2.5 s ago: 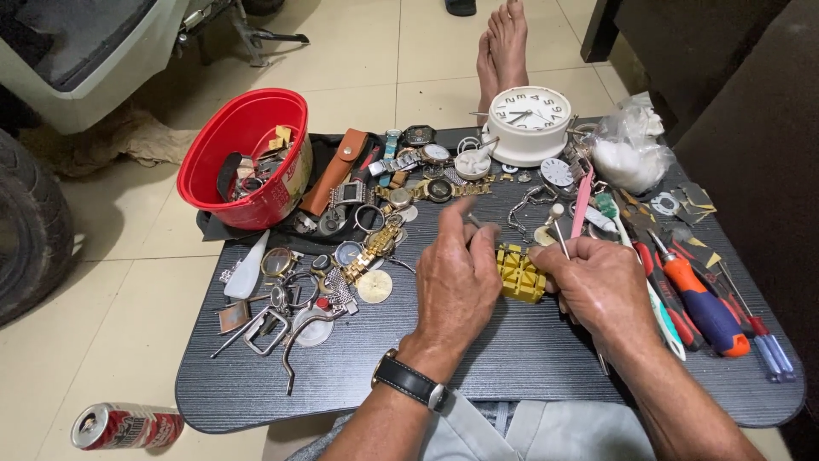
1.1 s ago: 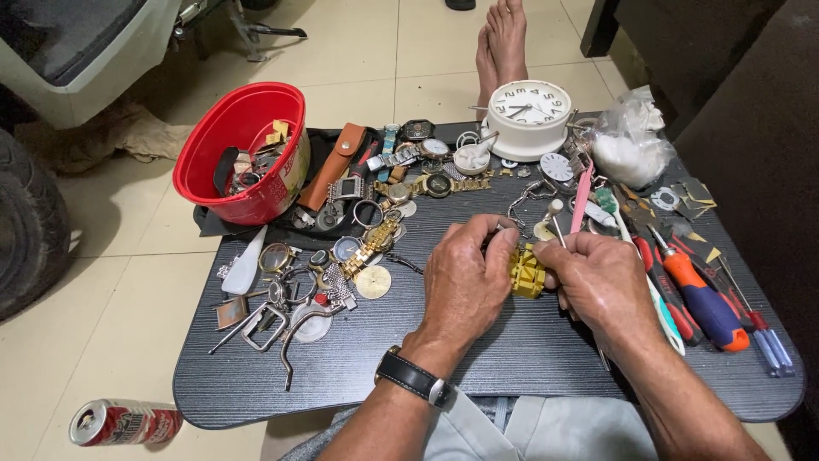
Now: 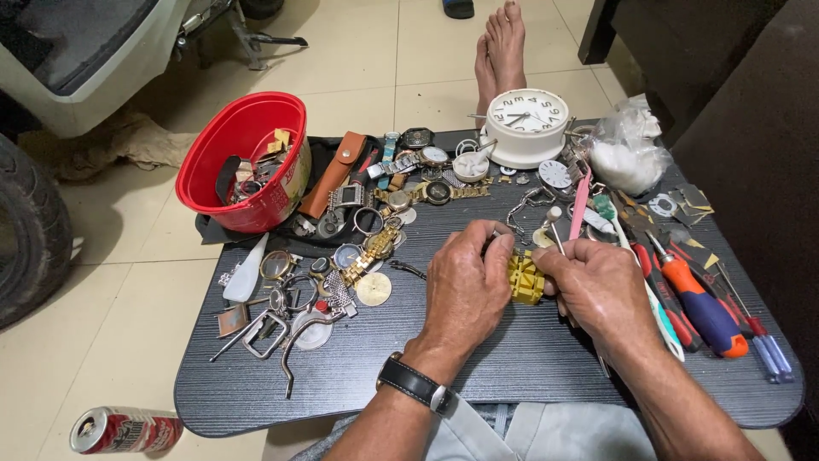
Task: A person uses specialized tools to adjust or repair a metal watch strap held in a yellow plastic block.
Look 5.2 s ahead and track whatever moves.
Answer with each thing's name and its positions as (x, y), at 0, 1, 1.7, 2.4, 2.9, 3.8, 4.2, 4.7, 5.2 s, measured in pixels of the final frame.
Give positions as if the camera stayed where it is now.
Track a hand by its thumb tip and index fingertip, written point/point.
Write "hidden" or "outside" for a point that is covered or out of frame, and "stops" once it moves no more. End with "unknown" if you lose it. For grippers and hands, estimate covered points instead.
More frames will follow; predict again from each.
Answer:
thin metal pin punch: (495, 236) (499, 236) (514, 240) (488, 231) (479, 228) (495, 228) stops
left hand: (503, 237)/(510, 240) (504, 237)/(511, 240) (519, 241)/(520, 242) (501, 236)/(502, 237) (489, 234)/(491, 234) (502, 230)/(506, 231) (509, 236)/(513, 234) stops

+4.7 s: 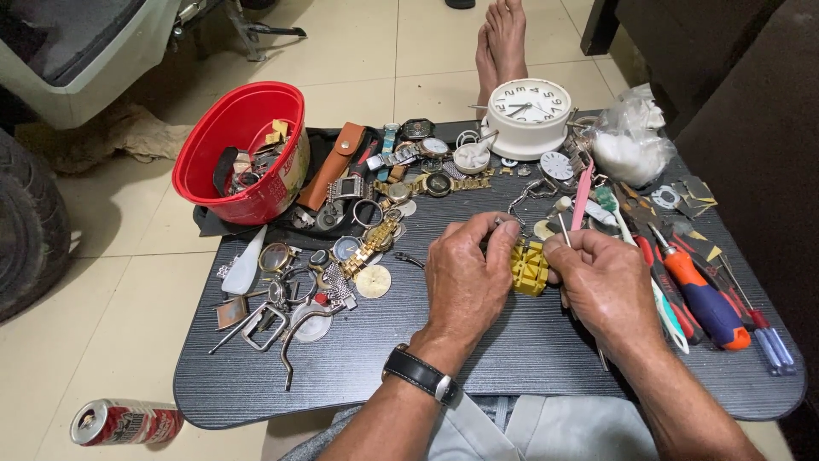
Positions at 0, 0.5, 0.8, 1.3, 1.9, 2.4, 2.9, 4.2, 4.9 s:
small watchmaker's hammer: (568, 245) (568, 243) (568, 244) (568, 244) (568, 245) (568, 243) (568, 243) (565, 240) (565, 224)
thin metal pin punch: (498, 222) (499, 220) (503, 221) (500, 220) (500, 221) (501, 221) (501, 221) (531, 228) (533, 227)
left hand: (510, 225)/(515, 226) (511, 227)/(515, 227) (513, 226)/(517, 227) (510, 225)/(518, 226) (510, 226)/(517, 226) (511, 228)/(518, 227) (511, 228)/(516, 227) (534, 231)/(531, 236) (534, 238)/(530, 237)
right hand: (553, 254)/(550, 252) (556, 252)/(551, 250) (555, 253)/(551, 250) (556, 255)/(551, 251) (554, 254)/(550, 251) (556, 254)/(550, 252) (555, 254)/(550, 251) (558, 252)/(551, 239) (570, 239)/(565, 234)

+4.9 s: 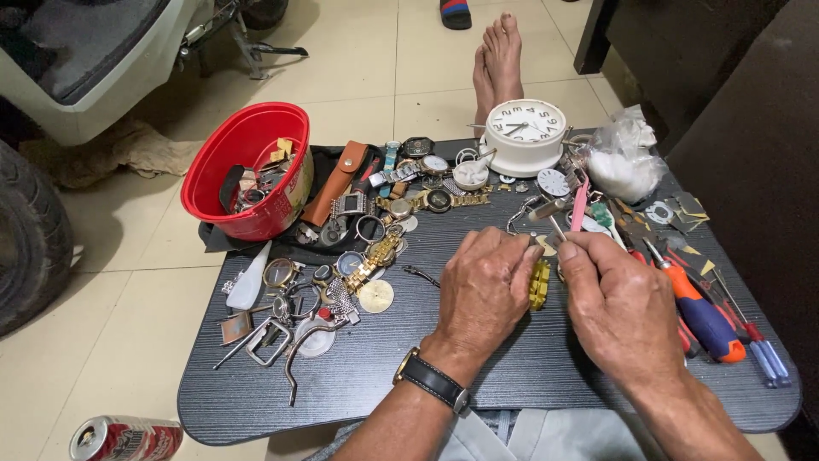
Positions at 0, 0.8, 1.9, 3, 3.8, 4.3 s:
small watchmaker's hammer: (563, 238) (575, 225) (589, 216) (610, 205) (593, 247) (597, 242)
right hand: (568, 252)/(563, 247) (588, 251)/(586, 236) (602, 246)/(584, 253) (615, 231)/(595, 239) (594, 271)/(583, 271) (600, 272)/(597, 253)

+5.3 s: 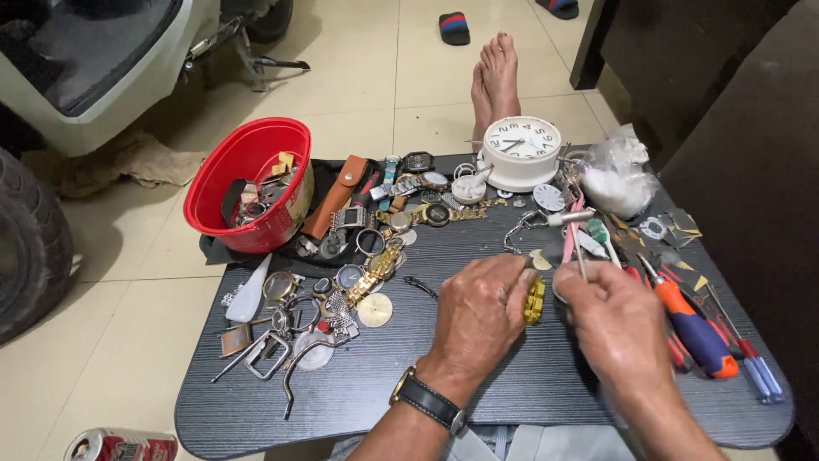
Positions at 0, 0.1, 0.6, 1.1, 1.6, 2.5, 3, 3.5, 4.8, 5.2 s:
yellow plastic watch band holder block: (534, 301) (534, 301) (534, 301) (534, 301) (534, 301) (534, 301) (534, 301) (534, 301) (516, 299) (533, 307)
small watchmaker's hammer: (580, 262) (570, 268) (548, 253) (558, 249) (577, 258) (574, 260) (572, 259) (572, 259) (546, 261) (543, 249)
thin metal pin punch: (530, 262) (529, 262) (535, 258) (540, 254) (560, 258) (543, 266) (547, 264) (548, 264) hidden hidden
left hand: (526, 277)/(529, 264) (527, 275)/(530, 268) (522, 278)/(527, 272) (495, 282)/(500, 269) (495, 283)/(499, 270) (497, 279)/(504, 269) (494, 279)/(501, 270) (495, 279)/(504, 270) (514, 282)/(518, 268) (509, 281)/(517, 276)
right hand: (563, 282)/(554, 284) (552, 288)/(546, 287) (530, 272)/(522, 257) (539, 265)/(532, 258) (546, 262)/(544, 262) (543, 258)/(547, 259) (547, 265)/(549, 261) (541, 262)/(541, 262) (526, 262)/(526, 261) (519, 268)/(525, 268)

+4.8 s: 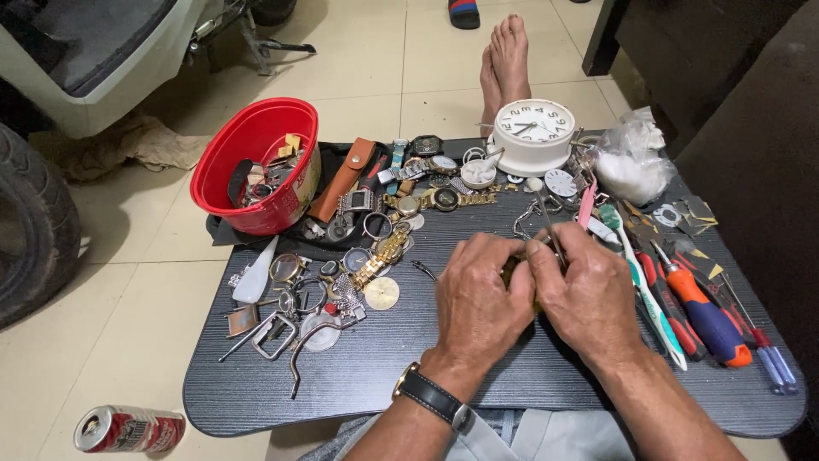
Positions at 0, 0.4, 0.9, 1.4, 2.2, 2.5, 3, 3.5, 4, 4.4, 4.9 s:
yellow plastic watch band holder block: (525, 282) (542, 290) (542, 290) (542, 290) (542, 290) (542, 290) (530, 291) stops
small watchmaker's hammer: (555, 243) (552, 232) (574, 229) (582, 249) (554, 229) (546, 233) (566, 253) (561, 258) stops
thin metal pin punch: hidden hidden (531, 251) (532, 251) hidden hidden (502, 239) (497, 238) (495, 239) (489, 237) (498, 238)
left hand: (522, 265)/(526, 251) (517, 264)/(524, 259) (527, 258)/(529, 259) (527, 259)/(529, 260) (526, 263)/(530, 263) (526, 259)/(528, 249) (507, 250)/(504, 243) (502, 244)/(502, 243) (500, 248)/(504, 253) (493, 245)/(501, 253) (502, 245)/(507, 250)
right hand: (534, 244)/(534, 244) (527, 251)/(533, 251) (575, 254)/(571, 263) (596, 275)/(592, 264) (540, 254)/(546, 240) (531, 251)/(536, 244) (548, 278)/(555, 267) (540, 277)/(547, 269) (532, 274)/(546, 272) stops

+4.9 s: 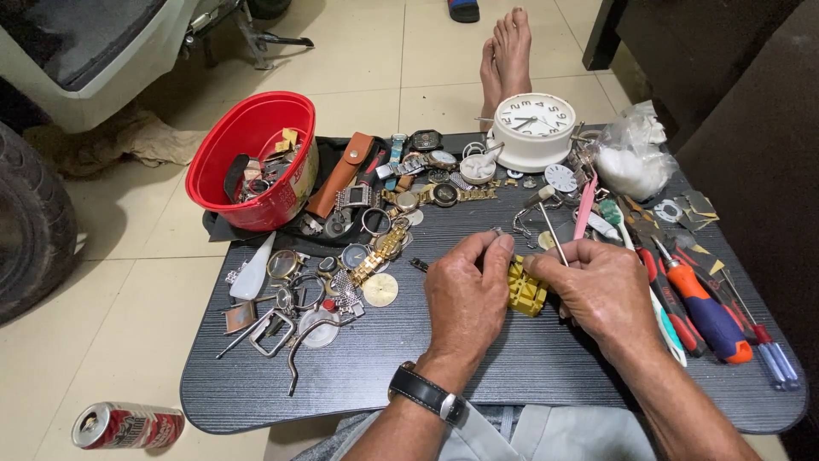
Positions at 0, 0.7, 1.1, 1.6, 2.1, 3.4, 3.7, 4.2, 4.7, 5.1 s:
yellow plastic watch band holder block: (525, 286) (525, 287) (524, 284) (526, 285) (531, 289) (537, 286) (534, 280) (533, 275) stops
small watchmaker's hammer: (558, 248) (553, 247) (555, 246) (555, 245) (555, 246) (592, 246) (558, 250) (563, 229) (593, 225) (597, 226)
thin metal pin punch: (498, 232) (497, 235) (497, 233) (500, 233) (514, 239) (526, 249) (532, 250) (543, 251) (552, 252) (553, 251)
left hand: (502, 239)/(507, 244) (505, 245)/(506, 244) (505, 241)/(508, 245) (507, 242)/(511, 244) (514, 246)/(517, 243) (522, 263)/(525, 254) (517, 259)/(517, 253) (498, 260)/(517, 247) (501, 263)/(507, 247) (526, 270)/(527, 240)
right hand: (531, 267)/(547, 269) (539, 269)/(544, 270) (542, 267)/(545, 269) (541, 267)/(544, 267) (539, 269)/(544, 267) (599, 264)/(578, 294) (547, 273)/(542, 268) (543, 239)/(541, 239) (576, 237)/(571, 242) (577, 235)/(575, 242)

